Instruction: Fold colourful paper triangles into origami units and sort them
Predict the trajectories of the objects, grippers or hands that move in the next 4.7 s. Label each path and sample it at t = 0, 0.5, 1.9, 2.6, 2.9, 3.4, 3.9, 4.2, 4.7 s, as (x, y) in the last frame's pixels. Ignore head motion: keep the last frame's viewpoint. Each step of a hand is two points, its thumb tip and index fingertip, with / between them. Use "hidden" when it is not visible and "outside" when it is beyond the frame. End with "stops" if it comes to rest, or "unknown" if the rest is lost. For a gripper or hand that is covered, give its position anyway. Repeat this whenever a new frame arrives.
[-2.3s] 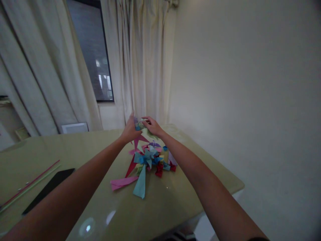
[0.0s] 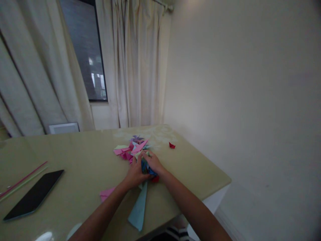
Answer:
pile of colourful origami pieces: (139, 159) (136, 155) (132, 155) (134, 158) (135, 158) (132, 158) (135, 157) (133, 158) (132, 158)
right hand: (141, 151)/(141, 152) (148, 147)/(147, 145) (134, 153)/(135, 152) (150, 148)/(150, 145) (153, 147)/(154, 144) (155, 146)/(155, 144) (155, 145)/(156, 142) (153, 147)/(154, 143) (155, 147)/(154, 144)

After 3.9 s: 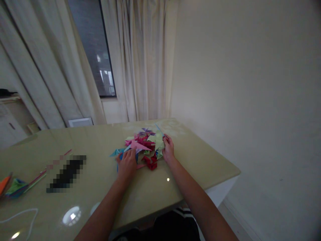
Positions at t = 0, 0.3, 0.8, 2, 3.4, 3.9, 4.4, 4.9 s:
left hand: (135, 156)/(137, 148) (127, 150)/(125, 145) (124, 147)/(124, 148) (128, 148)/(126, 151) (127, 148)/(126, 149) (121, 146)/(123, 144) (144, 163)/(134, 147) (142, 137)/(142, 123)
right hand: (163, 138)/(164, 135) (162, 139)/(162, 136) (163, 139)/(162, 137) (158, 139)/(162, 138) (160, 138)/(160, 140) (159, 137)/(158, 134) (145, 140)/(148, 137) (143, 131)/(144, 128)

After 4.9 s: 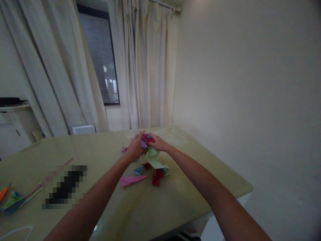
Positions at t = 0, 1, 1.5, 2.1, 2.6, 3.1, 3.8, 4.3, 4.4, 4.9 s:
pile of colourful origami pieces: (147, 151) (147, 146) (146, 152) (149, 153) (151, 155) (151, 155) (146, 162) (145, 161) (145, 155) (148, 166)
left hand: (145, 146)/(144, 131) (149, 150)/(146, 140) (139, 151)/(135, 141) (132, 143)/(126, 142) (151, 144)/(146, 136) (149, 139)/(149, 131) (139, 157)/(134, 149) (147, 159)/(148, 146) (144, 151)/(145, 140) (136, 170)/(139, 153)
right hand: (146, 140)/(147, 136) (148, 150)/(148, 144) (155, 146)/(157, 139) (160, 137)/(162, 135) (146, 137)/(146, 137) (143, 133)/(143, 133) (151, 148)/(151, 142) (139, 144)/(138, 145) (140, 140)/(141, 138) (163, 156)/(159, 145)

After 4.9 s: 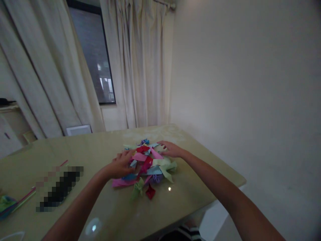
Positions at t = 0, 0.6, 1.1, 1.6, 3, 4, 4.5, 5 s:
pile of colourful origami pieces: (146, 164) (136, 162) (120, 167) (113, 167) (110, 170) (106, 175) stops
light blue folded paper triangle: hidden hidden hidden hidden (158, 146) (156, 157) (168, 161) (167, 162)
left hand: (134, 169)/(136, 151) (160, 172)/(162, 167) (153, 172)/(158, 164) (140, 169)/(143, 164) (141, 168)/(145, 164) (151, 165)/(153, 163) (143, 162)/(142, 164) (117, 163)/(122, 161)
right hand: (160, 153)/(157, 143) (160, 158)/(158, 154) (157, 148)/(155, 141) (151, 149)/(149, 149) (156, 147)/(159, 148) (153, 157)/(153, 153) (164, 148)/(162, 152) (162, 152)/(162, 156)

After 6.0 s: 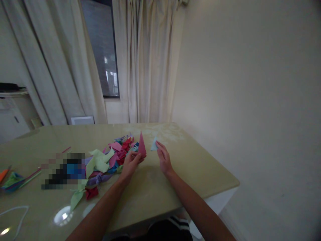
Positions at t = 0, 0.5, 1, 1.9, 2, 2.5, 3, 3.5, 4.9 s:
light blue folded paper triangle: (154, 144) (149, 149) (146, 150) (166, 170) (165, 172) (163, 172) (163, 172) (168, 171) (136, 144)
pink folded paper triangle: (142, 147) (145, 148) (146, 149) hidden hidden hidden (134, 147) (171, 162) (150, 139)
left hand: (142, 153)/(138, 156) (144, 155)/(146, 153) (146, 156)/(147, 154) (113, 157)/(116, 156) (113, 156)/(117, 156) (116, 145)/(115, 144) (128, 148)/(126, 143) (157, 170)/(158, 170) (138, 155)/(138, 153)
right hand: (158, 149)/(154, 143) (149, 159)/(146, 147) (148, 159)/(147, 147) (166, 165)/(165, 165) (166, 168)/(165, 168) (158, 160)/(156, 158) (137, 152)/(136, 155) (181, 161)/(181, 169) (152, 149)/(150, 145)

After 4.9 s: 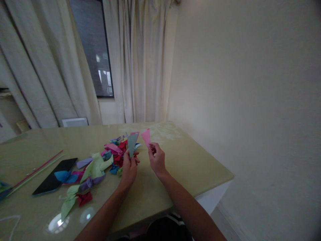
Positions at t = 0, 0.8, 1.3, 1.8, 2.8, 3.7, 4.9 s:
light blue folded paper triangle: (132, 143) (140, 142) (144, 149) (144, 149) (153, 150) (135, 148) (165, 164)
pink folded paper triangle: (146, 137) (148, 147) (150, 150) (148, 151) (147, 154) (151, 152) (161, 168)
left hand: (135, 154)/(135, 152) (140, 153)/(139, 155) (147, 161)/(146, 158) (143, 158)/(144, 151) unknown
right hand: (149, 147)/(147, 144) (146, 157)/(145, 154) (147, 158)/(145, 155) (146, 157)/(143, 153) (151, 149)/(150, 154) (149, 151)/(151, 151) (165, 166)/(169, 168)

